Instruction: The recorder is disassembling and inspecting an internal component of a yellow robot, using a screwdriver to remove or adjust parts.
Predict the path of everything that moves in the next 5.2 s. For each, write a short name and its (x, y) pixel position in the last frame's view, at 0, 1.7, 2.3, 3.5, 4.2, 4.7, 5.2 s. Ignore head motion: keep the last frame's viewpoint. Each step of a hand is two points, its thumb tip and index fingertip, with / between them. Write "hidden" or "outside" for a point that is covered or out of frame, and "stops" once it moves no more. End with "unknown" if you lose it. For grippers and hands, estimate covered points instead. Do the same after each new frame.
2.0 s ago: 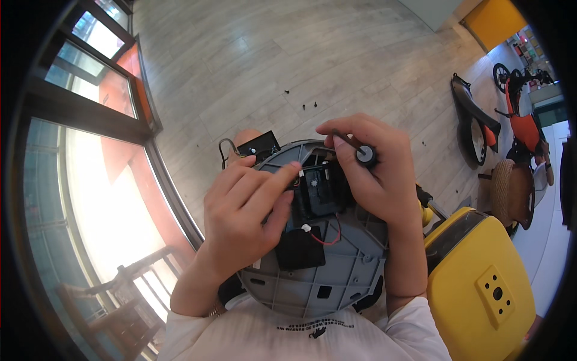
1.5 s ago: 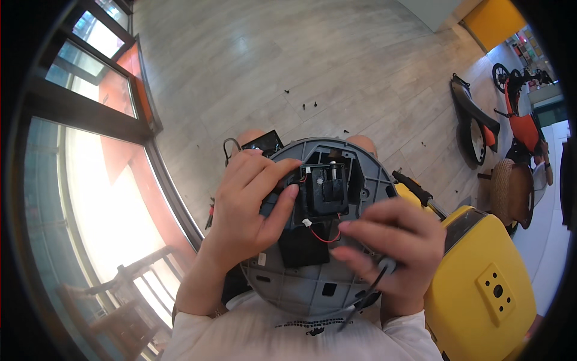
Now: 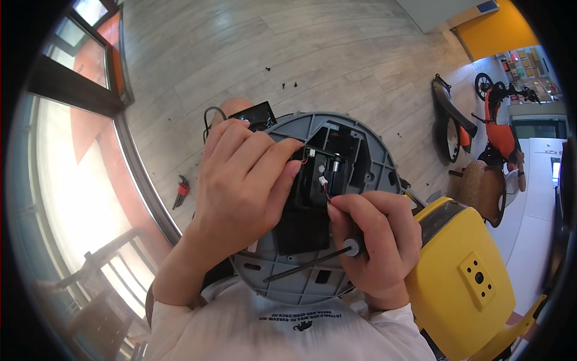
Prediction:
black-handled screwdriver: (348, 248) (327, 280) (333, 270) (369, 213) (371, 215) (372, 211) (331, 247)
black motor module with red wire: (323, 178) (319, 179) (319, 179) (308, 170) (311, 173) (309, 169) (301, 170)
left hand: (287, 161)/(292, 145) (290, 229)/(299, 216) (279, 221)/(282, 217) (261, 188)/(259, 176) (266, 175)/(270, 164) (270, 164)/(274, 158) (273, 166)/(274, 159)
right hand: (331, 211)/(345, 193) (320, 242)/(323, 226) (308, 242)/(322, 226) (315, 212)/(352, 139) (319, 214)/(349, 149) (316, 211)/(347, 148) (297, 227)/(309, 199)

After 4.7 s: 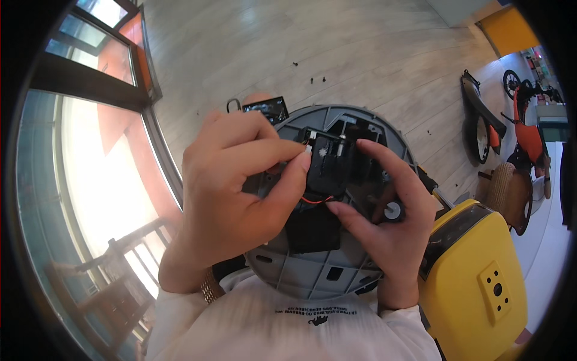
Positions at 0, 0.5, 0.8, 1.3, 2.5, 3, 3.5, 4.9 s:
black-handled screwdriver: (392, 211) (347, 246) (363, 235) (362, 249) (351, 248) (351, 237) (348, 237) (342, 236)
black motor module with red wire: (328, 165) (320, 166) (322, 163) (323, 178) (299, 161) (341, 155) (335, 153) (347, 163)
left hand: (289, 159)/(292, 153) (292, 161)/(292, 154) (292, 172)/(289, 165) (295, 186)/(289, 165) (309, 191)/(268, 89) (346, 175)/(326, 62) (313, 201)/(333, 71) (320, 179)/(341, 83)
right hand: (335, 208)/(369, 144) (315, 224)/(327, 196) (339, 204)/(353, 183) (338, 213)/(350, 196) (325, 223)/(339, 199) (332, 209)/(347, 195) (336, 210)/(344, 194) (346, 212)/(347, 188)

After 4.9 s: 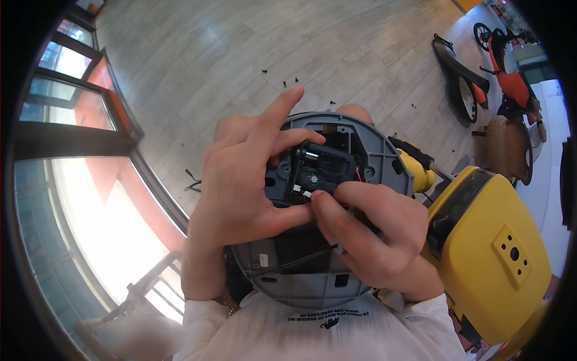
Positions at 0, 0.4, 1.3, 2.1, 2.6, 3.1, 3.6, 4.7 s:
black-handled screwdriver: (335, 246) (341, 241) (325, 220) (341, 194) (416, 189) (408, 189) (403, 193) (404, 234)
black motor module with red wire: (323, 173) (326, 171) (326, 171) (322, 169) (327, 165) (317, 186) (330, 180) (311, 189)
left hand: (303, 193)/(297, 91) (300, 189)/(300, 92) (319, 202)/(320, 102) (317, 195)/(310, 88) (307, 197)/(304, 89) (286, 209)/(300, 101) (298, 147)/(292, 107) (293, 144)/(286, 139)
right hand: (335, 221)/(329, 200) (342, 230)/(330, 191) (340, 218)/(329, 194) (343, 196)/(338, 182) (385, 210)/(405, 180) (394, 209)/(427, 184) (389, 205)/(417, 192) (389, 247)/(420, 239)

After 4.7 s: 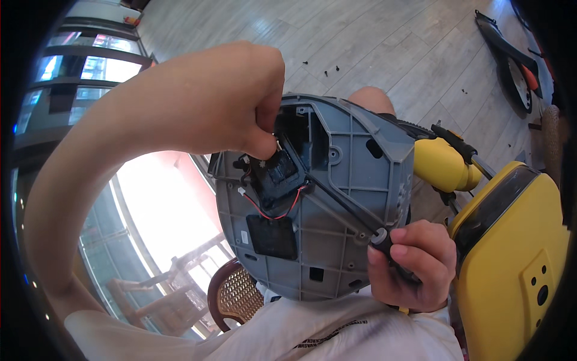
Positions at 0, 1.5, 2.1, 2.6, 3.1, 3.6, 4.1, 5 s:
black-handled screwdriver: (378, 236) (348, 172) (352, 158) (353, 157) (352, 156) (351, 161) (352, 167) (351, 169)
left hand: (251, 134)/(250, 130) (260, 144)/(256, 136) (264, 136)/(252, 124) (266, 140)/(254, 137) (265, 141)/(254, 138) (264, 141)/(253, 137) (268, 208)/(254, 154) (280, 180)/(249, 155)
right hand: (364, 248)/(390, 247) (354, 190)/(377, 161) (365, 156)/(394, 152) (367, 149)/(391, 148) (365, 151)/(389, 150) (365, 157)/(389, 155) (366, 167)/(390, 166) (361, 168)/(381, 171)

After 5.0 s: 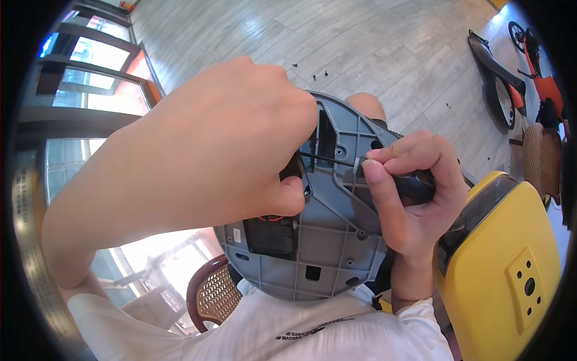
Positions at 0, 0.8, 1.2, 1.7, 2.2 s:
black motor module with red wire: (292, 171) (277, 173) (276, 177) (283, 173) (285, 173)
left hand: (287, 173)/(257, 144) (257, 229)/(247, 142) (274, 209)/(255, 152) (280, 206)/(261, 148) (282, 203)/(263, 147)

